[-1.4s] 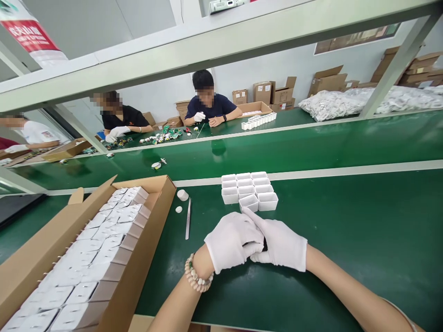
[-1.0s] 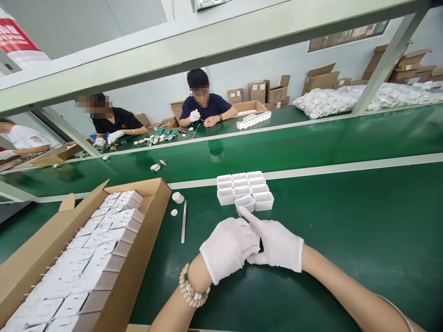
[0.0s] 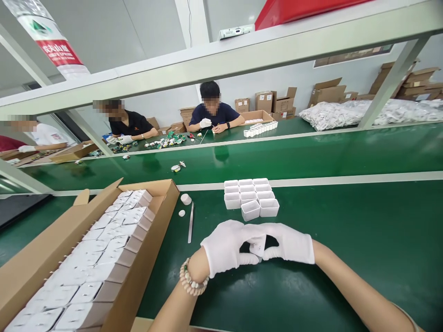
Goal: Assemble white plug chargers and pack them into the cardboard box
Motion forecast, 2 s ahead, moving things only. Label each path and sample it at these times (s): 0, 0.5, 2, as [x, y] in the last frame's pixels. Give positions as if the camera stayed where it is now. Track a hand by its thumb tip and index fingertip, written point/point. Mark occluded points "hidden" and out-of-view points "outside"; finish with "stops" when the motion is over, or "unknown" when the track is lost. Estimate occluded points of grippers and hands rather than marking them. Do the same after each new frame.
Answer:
assembled white plug charger: [258, 245] [258, 245] [257, 236]
left hand: [259, 260]/[264, 247] [265, 276]/[268, 220] [256, 233]/[251, 205]
right hand: [265, 259]/[247, 236] [255, 239]/[246, 227] [257, 236]/[262, 240]

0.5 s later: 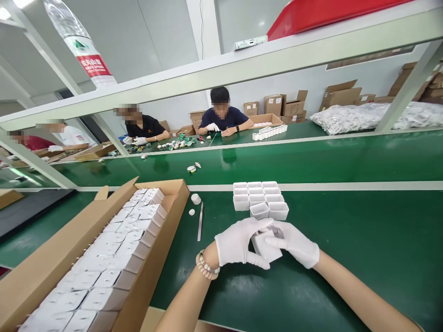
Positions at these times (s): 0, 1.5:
assembled white plug charger: [267, 245] [267, 236]
left hand: [274, 276]/[278, 221] [266, 233]/[261, 206]
right hand: [264, 239]/[255, 227] [266, 235]/[271, 241]

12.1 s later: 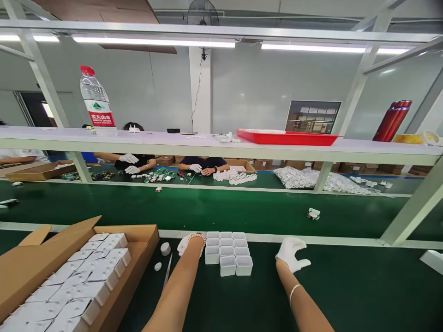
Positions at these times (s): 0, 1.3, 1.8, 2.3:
right hand: [285, 231]/[291, 228] [304, 266]/[301, 263] [274, 247]/[277, 244] unknown

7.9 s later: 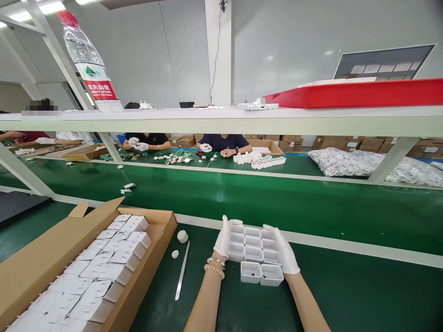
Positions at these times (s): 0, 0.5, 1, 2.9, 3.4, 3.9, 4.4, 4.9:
block of nine white charger shells: [253, 243] [253, 243] [254, 243] [266, 234] [297, 281] [279, 248] [258, 241] [258, 240]

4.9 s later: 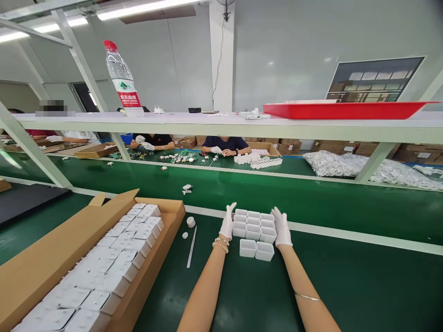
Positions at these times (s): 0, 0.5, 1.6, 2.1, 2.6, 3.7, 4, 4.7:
single white charger shell: [248, 248] [249, 255] hidden hidden [227, 292] [287, 268] [276, 292] [275, 294]
circuit board with white plug cap: [187, 189] [187, 189] hidden hidden [229, 238] [258, 253] [247, 281] [246, 283]
right hand: [267, 216]/[267, 212] [279, 221]/[281, 214] unknown

